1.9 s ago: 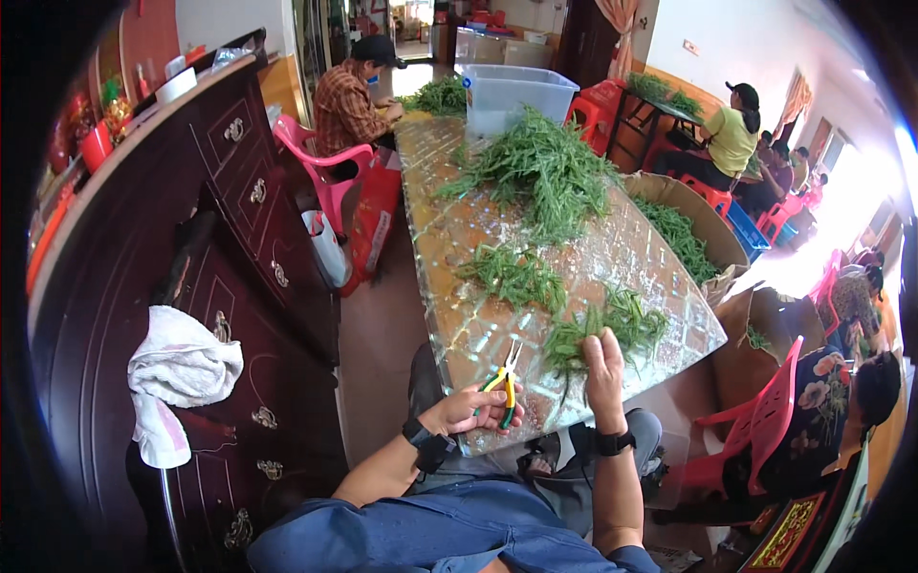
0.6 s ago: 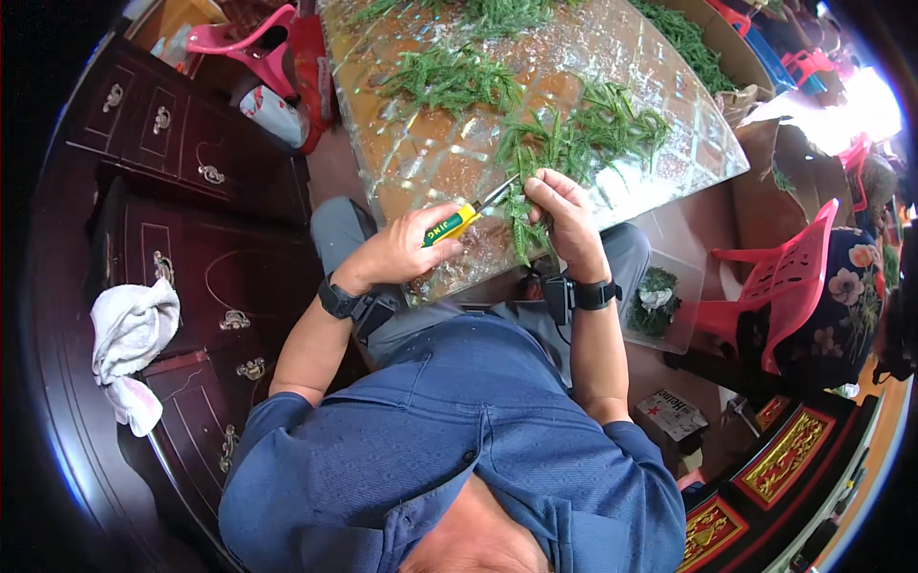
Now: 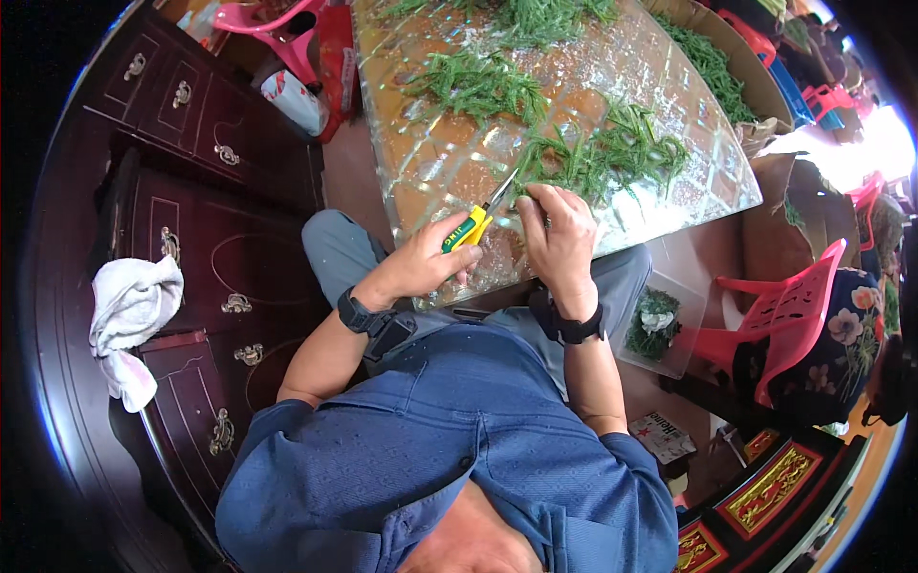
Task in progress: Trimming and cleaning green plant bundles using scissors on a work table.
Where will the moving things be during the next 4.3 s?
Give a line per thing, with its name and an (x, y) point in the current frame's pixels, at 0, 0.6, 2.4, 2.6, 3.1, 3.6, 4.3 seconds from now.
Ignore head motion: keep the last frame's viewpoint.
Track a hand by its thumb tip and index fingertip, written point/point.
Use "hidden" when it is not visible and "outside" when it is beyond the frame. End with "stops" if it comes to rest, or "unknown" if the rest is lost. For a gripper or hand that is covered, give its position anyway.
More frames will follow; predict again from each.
yellow and green handled pliers: (479, 215) (480, 201) (505, 240) (505, 240) (507, 237) (469, 231) (479, 246)
green leafy sprig: (528, 205) (501, 222) (516, 261) (515, 260) (532, 265) (571, 132) hidden
left hand: (480, 252)/(482, 233) (475, 240)/(473, 209) (495, 277)/(497, 267) (496, 277)/(497, 269) (500, 272)/(504, 274) (465, 262)/(484, 257) (473, 283)/(490, 272)
right hand: (526, 201)/(533, 190) (511, 204)/(513, 205) unknown

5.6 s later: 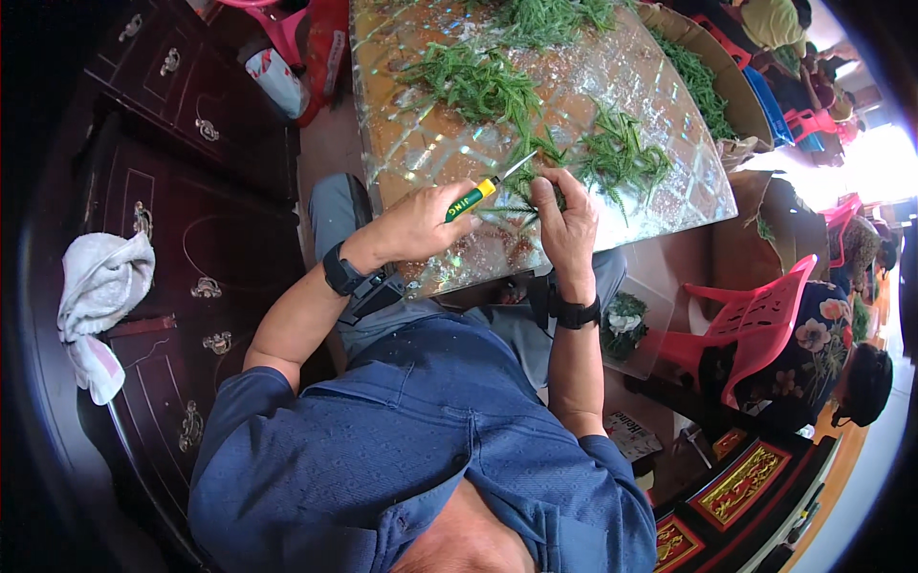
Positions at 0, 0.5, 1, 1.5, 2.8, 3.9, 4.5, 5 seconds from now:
yellow and green handled pliers: (488, 186) (490, 189) (477, 171) (481, 183) (489, 194) (513, 204) (505, 217) (483, 221)
green leafy sprig: (519, 198) (512, 203) (508, 200) (506, 206) (506, 220) (519, 238) (523, 244) (563, 184)
left hand: (479, 223)/(471, 190) (482, 229)/(477, 190) (472, 211)/(469, 180) (471, 222)/(470, 196) (466, 226)/(473, 194) (486, 237)/(498, 206) (493, 250)/(495, 231) (483, 251)/(491, 247)
right hand: (536, 182)/(540, 179) (524, 184)/(526, 184) (525, 183)/(527, 183) (515, 192)/(519, 190) (518, 194)/(522, 191) (532, 204)/(533, 206) (525, 213)/(529, 216) (592, 171)/(581, 184)

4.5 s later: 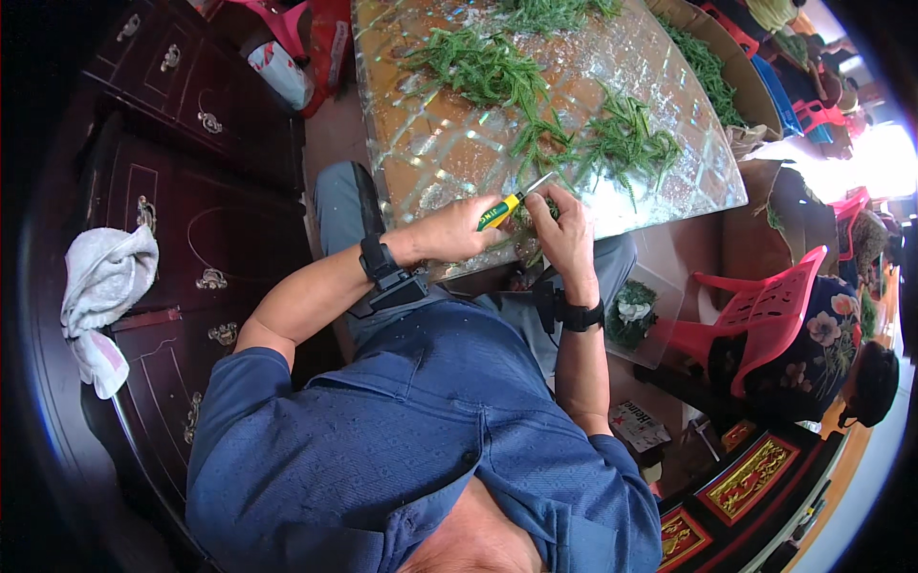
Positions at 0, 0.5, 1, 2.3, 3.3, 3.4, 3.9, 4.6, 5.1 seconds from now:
yellow and green handled pliers: (512, 202) (490, 206) (487, 208) (521, 211) (494, 189) (493, 188) (495, 200) (493, 190) (488, 184)
green leafy sprig: (531, 229) (570, 168) hidden hidden hidden hidden hidden hidden hidden
green leafy sprig: (542, 140) (542, 140) (542, 140) (583, 156) (555, 195) (556, 195) (555, 199) (540, 208) (531, 190)
left hand: (500, 236)/(502, 217) (489, 237)/(498, 233) (483, 237)/(498, 233) (516, 256)/(529, 231) (487, 229)/(499, 215) (483, 228)/(488, 199) (480, 235)/(486, 198) (473, 227)/(482, 192) (483, 223)/(487, 208)
right hand: (532, 198)/(536, 201) (599, 154)/(589, 168) (561, 107)/(567, 99) (608, 159)/(591, 146) (565, 176)/(561, 175) (571, 175)/(566, 174) (569, 174)/(574, 168) (545, 184)/(555, 181) (556, 168)/(573, 158)

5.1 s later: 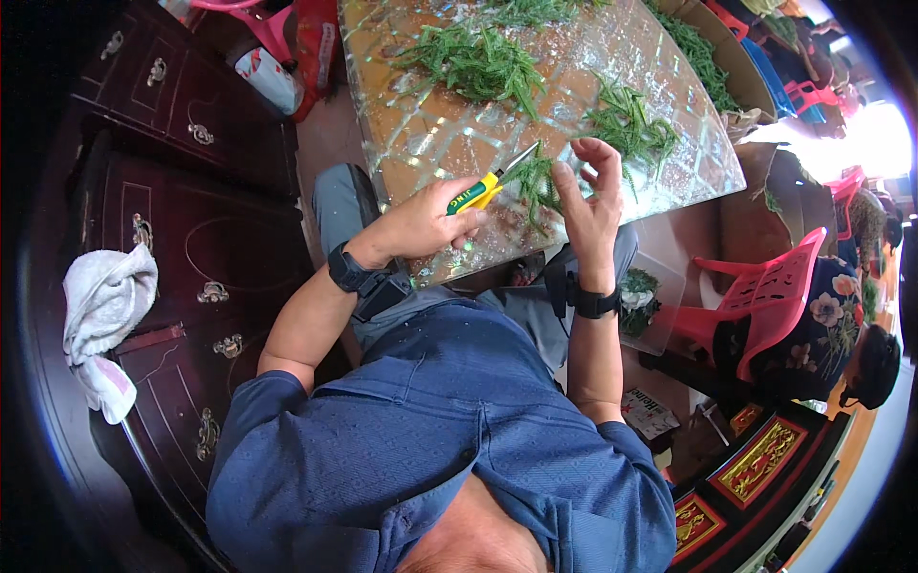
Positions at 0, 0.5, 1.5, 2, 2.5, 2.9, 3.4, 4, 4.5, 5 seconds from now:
yellow and green handled pliers: (491, 180) (491, 179) (490, 178) (502, 194) (503, 188) (511, 199) (518, 202) (520, 202) (497, 194) (486, 199)
green leafy sprig: (535, 186) (534, 176) (512, 188) (519, 201) (520, 198) (525, 209) (528, 216) (530, 212) (580, 191) outside
left hand: (487, 220)/(490, 205) (489, 216)/(494, 205) (481, 218)/(485, 179) (487, 225)/(487, 191) (487, 223)/(493, 188) (494, 234)/(501, 203) (502, 237)/(509, 206) (507, 237)/(511, 208) (498, 234)/(506, 220) (486, 235)/(496, 225)
right hand: (559, 162)/(575, 152) (539, 176)/(550, 172) (522, 184)/(525, 179) (532, 189)/(531, 183) (530, 188)/(532, 182) (532, 200)/(537, 199) (539, 200)/(544, 202) (540, 201)/(545, 204) (594, 183)/(594, 183) (571, 47)/(598, 12)

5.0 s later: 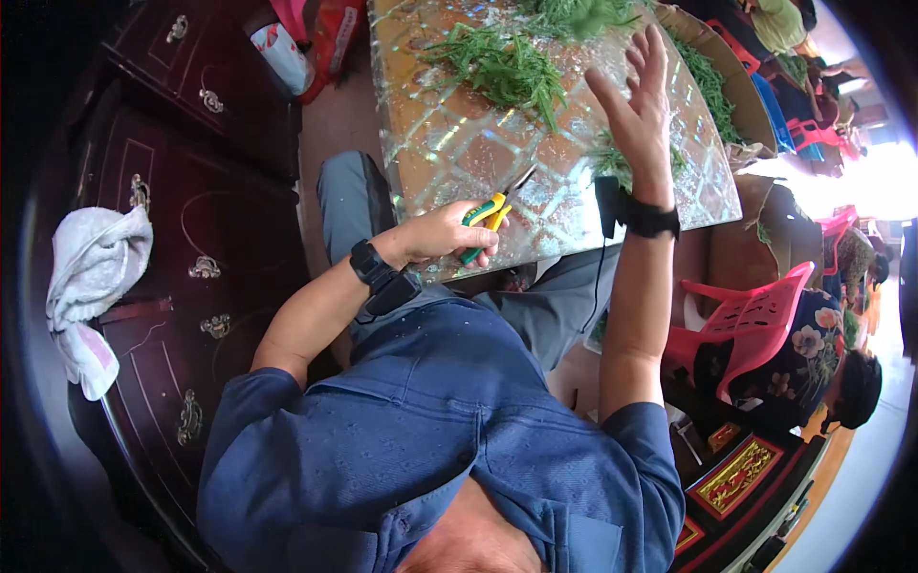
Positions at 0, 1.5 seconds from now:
right hand: (607, 69)/(637, 40) (702, 178)/(688, 171)

